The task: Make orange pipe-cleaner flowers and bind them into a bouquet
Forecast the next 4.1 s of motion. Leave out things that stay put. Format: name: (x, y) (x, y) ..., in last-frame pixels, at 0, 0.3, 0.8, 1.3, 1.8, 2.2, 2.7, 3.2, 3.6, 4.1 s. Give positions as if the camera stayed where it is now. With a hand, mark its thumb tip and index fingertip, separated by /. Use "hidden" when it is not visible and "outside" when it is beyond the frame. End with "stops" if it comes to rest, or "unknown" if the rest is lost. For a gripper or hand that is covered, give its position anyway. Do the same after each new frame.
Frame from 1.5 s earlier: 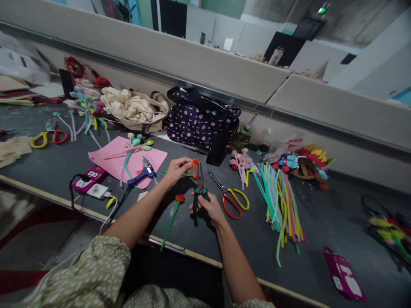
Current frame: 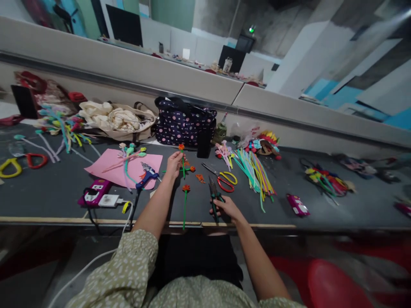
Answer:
green-handled pliers: (214, 194) (216, 196) (216, 197) (216, 198) (218, 200) (218, 200) (217, 197) (202, 186) (216, 168) (216, 169)
orange pipe-cleaner flower with green stem: (182, 153) (183, 154) (181, 153) (178, 151) (187, 159) (183, 165) (187, 166) (183, 165) stops
left hand: (184, 154)/(181, 154) (185, 155)/(182, 154) (184, 155)/(181, 153) (179, 152)/(179, 152) (185, 159)/(187, 160) (185, 167)/(187, 167) (189, 166)/(187, 166) (183, 153)/(183, 156) (196, 165)/(192, 170) (192, 196)/(190, 189)
right hand: (213, 200)/(212, 200) (215, 202)/(219, 206) (217, 202)/(220, 205) (219, 203)/(221, 202) (225, 203)/(224, 203) (226, 202)/(225, 204) (216, 206)/(222, 199) (200, 191)/(202, 189) (216, 167)/(213, 165) (217, 172)/(219, 164)

